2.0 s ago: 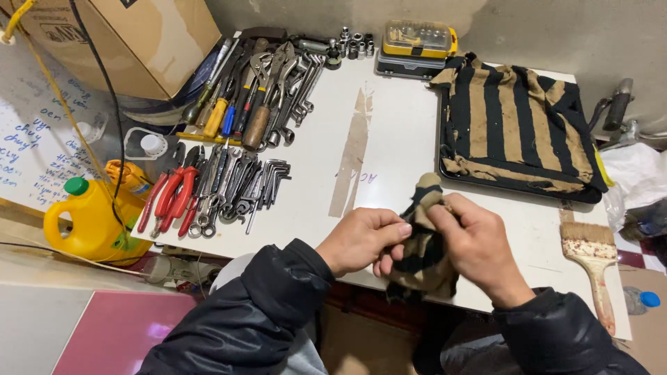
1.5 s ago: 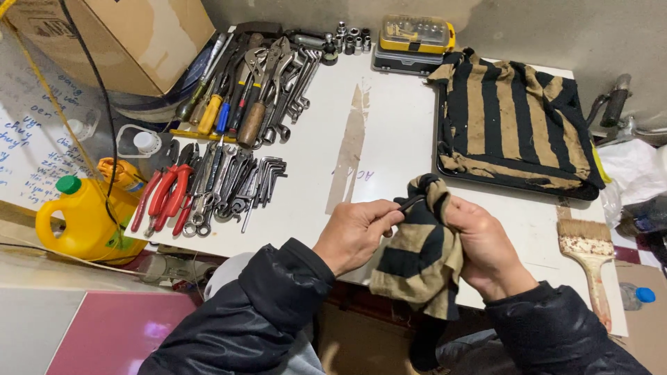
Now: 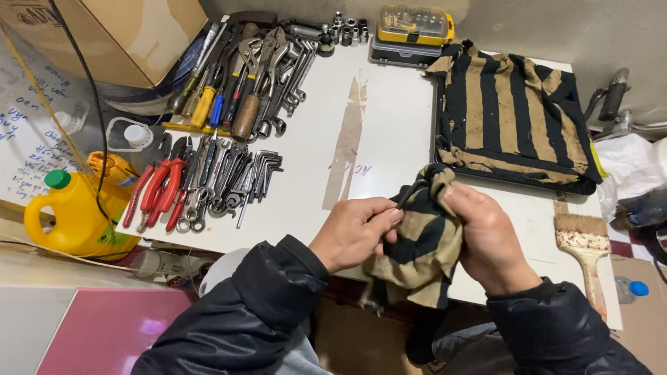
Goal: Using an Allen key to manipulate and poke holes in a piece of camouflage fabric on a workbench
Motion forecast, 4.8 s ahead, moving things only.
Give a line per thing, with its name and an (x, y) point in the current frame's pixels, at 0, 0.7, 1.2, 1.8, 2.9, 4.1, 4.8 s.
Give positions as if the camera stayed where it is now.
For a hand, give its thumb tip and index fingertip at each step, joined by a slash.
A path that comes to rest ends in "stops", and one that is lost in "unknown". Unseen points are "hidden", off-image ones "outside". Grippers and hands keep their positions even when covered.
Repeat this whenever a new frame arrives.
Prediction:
black L-shaped Allen key: (404, 199) (389, 180) hidden hidden (407, 171) (416, 172) (424, 172)
black and tan striped rag: (419, 237) (428, 215) (398, 205) (417, 187) (421, 203) (395, 208) (401, 196)
left hand: (397, 213)/(405, 221) (383, 196)/(394, 206) (402, 211)/(408, 225) (414, 204)/(421, 219) (400, 198)/(408, 196) (395, 208)/(407, 221) (411, 205)/(418, 225)
right hand: (444, 192)/(434, 198) (468, 179)/(469, 195) (411, 193)/(407, 188) (435, 175)/(428, 177) (422, 222)/(439, 160) (403, 192)/(400, 196) (422, 175)/(413, 190)

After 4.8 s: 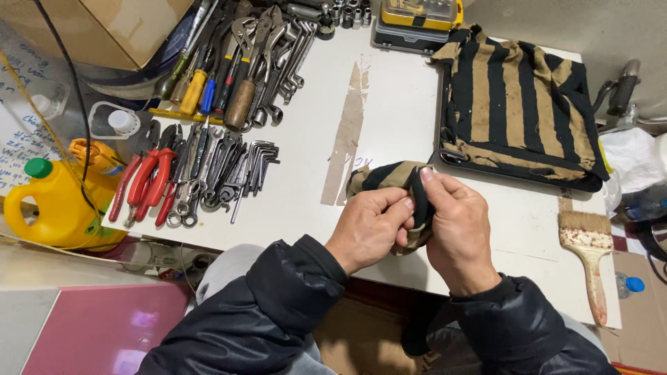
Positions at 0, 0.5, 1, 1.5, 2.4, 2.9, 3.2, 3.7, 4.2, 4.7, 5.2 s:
black L-shaped Allen key: (427, 167) (401, 192) (420, 163) (411, 162) (423, 165) (421, 166) (411, 198) (414, 203) (422, 173) (411, 200) (435, 167)
black and tan striped rag: (402, 192) (401, 192) (393, 195) (392, 196) (401, 200) (398, 204) (397, 199) (403, 203) (408, 220) (410, 207) (409, 212)
left hand: (412, 201)/(419, 221) (408, 209)/(416, 228) (404, 205)/(410, 229) (401, 200)/(413, 211) (407, 211)/(410, 234) (405, 212)/(409, 233) (406, 220)/(416, 228) (411, 217)/(414, 237) (406, 213)/(408, 237) (403, 211)/(410, 214) (407, 204)/(417, 215)
right hand: (426, 170)/(415, 186) (425, 162)/(411, 187) (421, 179)/(411, 202) (405, 195)/(391, 193) (425, 175)/(418, 185) (405, 182)/(401, 195) (420, 166)/(414, 182) (422, 169)/(416, 182) (415, 185)/(410, 195) (424, 168)/(424, 177) (426, 175)/(424, 189)

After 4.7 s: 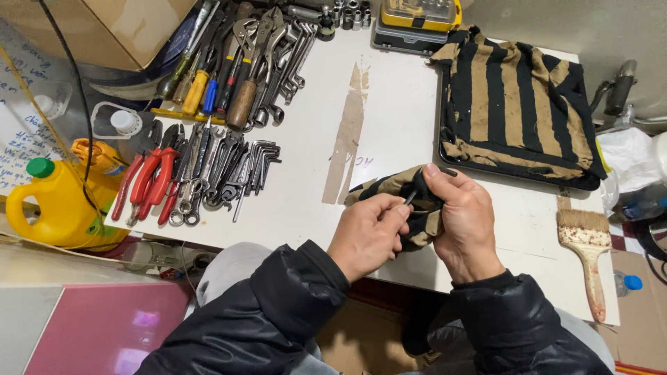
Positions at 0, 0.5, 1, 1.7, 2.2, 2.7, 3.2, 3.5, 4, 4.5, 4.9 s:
black L-shaped Allen key: (411, 197) (434, 163) (427, 171) (417, 199) (418, 194) (397, 239) (410, 215) (418, 201) stops
black and tan striped rag: (410, 203) (409, 208) (409, 220) (420, 219) (448, 191) (426, 218) (411, 215) (419, 216) (412, 223) (411, 213) (426, 207)
left hand: (403, 207)/(410, 211) (407, 200)/(417, 211) (407, 203)/(415, 215) (416, 206)/(422, 214) (411, 214)/(411, 218) (418, 211)/(425, 215) (413, 213)/(418, 213) (413, 213)/(417, 209) (411, 211)/(417, 208) (409, 213)/(414, 204) (407, 209)/(412, 202)
right hand: (424, 164)/(423, 174) (426, 171)/(423, 185) (409, 179)/(411, 196) (433, 175)/(429, 187) (485, 157)/(479, 159) (432, 189)/(429, 188) (416, 192)/(413, 189) (446, 170)/(440, 170) (429, 181)/(423, 182) (419, 187)/(419, 183) (466, 162)/(462, 161)

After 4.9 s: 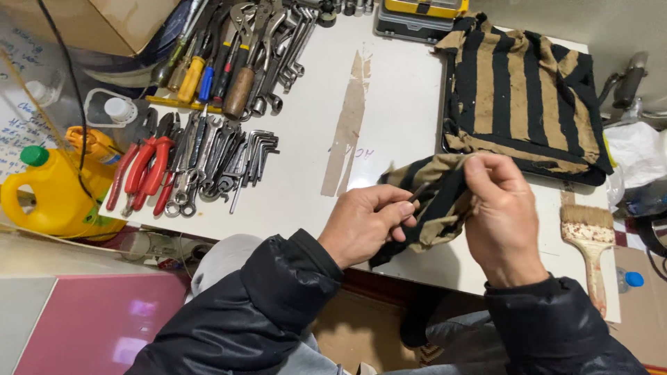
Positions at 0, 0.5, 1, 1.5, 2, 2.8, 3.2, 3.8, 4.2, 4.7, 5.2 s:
black L-shaped Allen key: (417, 195) (416, 198) (394, 231) (415, 196) (420, 202) (412, 206) (407, 208) (402, 194) (409, 194) (412, 202) (413, 205)
black and tan striped rag: (429, 203) (426, 226) (412, 219) (423, 231) (434, 240) (420, 246) (427, 231) (410, 250) (446, 200) (425, 242) (431, 238)
left hand: (410, 205)/(415, 198) (412, 208)/(420, 207) (413, 202)/(421, 211) (412, 204)/(420, 204) (413, 208)/(422, 205) (408, 208)/(415, 205) (415, 203)/(423, 210) (403, 197)/(411, 198) (410, 203)/(412, 218) (403, 209)/(412, 210) (409, 213)/(418, 216)
right hand: (471, 158)/(468, 156) (428, 183)/(428, 178) (427, 188)/(427, 176) (429, 183)/(422, 180) (440, 180)/(436, 211) (431, 176)/(424, 197) (449, 174)/(443, 195) (426, 239)/(427, 223) (472, 189)/(461, 170) (430, 190)/(427, 202) (434, 193)/(430, 203)

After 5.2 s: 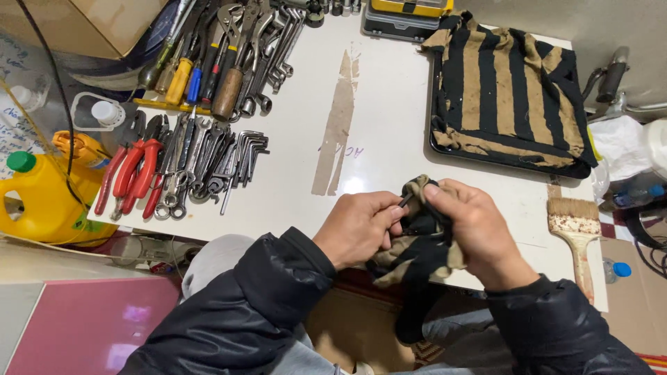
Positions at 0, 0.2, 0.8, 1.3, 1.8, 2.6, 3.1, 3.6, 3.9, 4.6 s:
black and tan striped rag: (421, 234) (419, 222) (415, 220) (413, 221) (404, 221) (413, 226) (412, 225) (416, 211) (413, 223) (420, 230)
left hand: (399, 210)/(408, 213) (397, 204)/(406, 206) (403, 211)/(410, 207) (404, 213)/(413, 206) (399, 211)/(405, 218) (407, 213)/(418, 203) (402, 208)/(410, 204) (399, 203)/(409, 202) (398, 203)/(407, 201) (401, 203)/(409, 196)
right hand: (423, 189)/(419, 200) (454, 171)/(442, 173) (435, 173)/(427, 173) (428, 174)/(422, 171) (411, 187)/(406, 181) (432, 179)/(424, 180) (424, 181)/(417, 176) (433, 184)/(430, 168) (423, 187)/(413, 183) (439, 182)/(423, 184)

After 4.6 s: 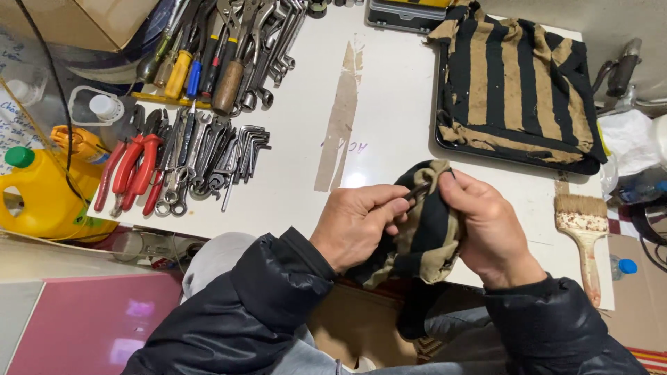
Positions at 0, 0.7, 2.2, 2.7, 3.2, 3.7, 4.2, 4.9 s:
black and tan striped rag: (423, 227) (422, 222) (423, 216) (427, 217) (421, 215) (421, 213) (417, 216) (419, 201)
left hand: (405, 200)/(413, 192) (410, 202)/(420, 192) (407, 201)/(412, 200) (414, 203)/(422, 204) (417, 215)/(427, 220) (422, 214)/(429, 223) (417, 208)/(424, 214) (407, 197)/(412, 224)
right hand: (443, 178)/(427, 180) (445, 175)/(439, 168) (457, 172)/(447, 162) (447, 175)/(445, 158) (436, 179)/(435, 163) (439, 176)/(437, 165) (427, 181)/(430, 169) (415, 185)/(414, 165)

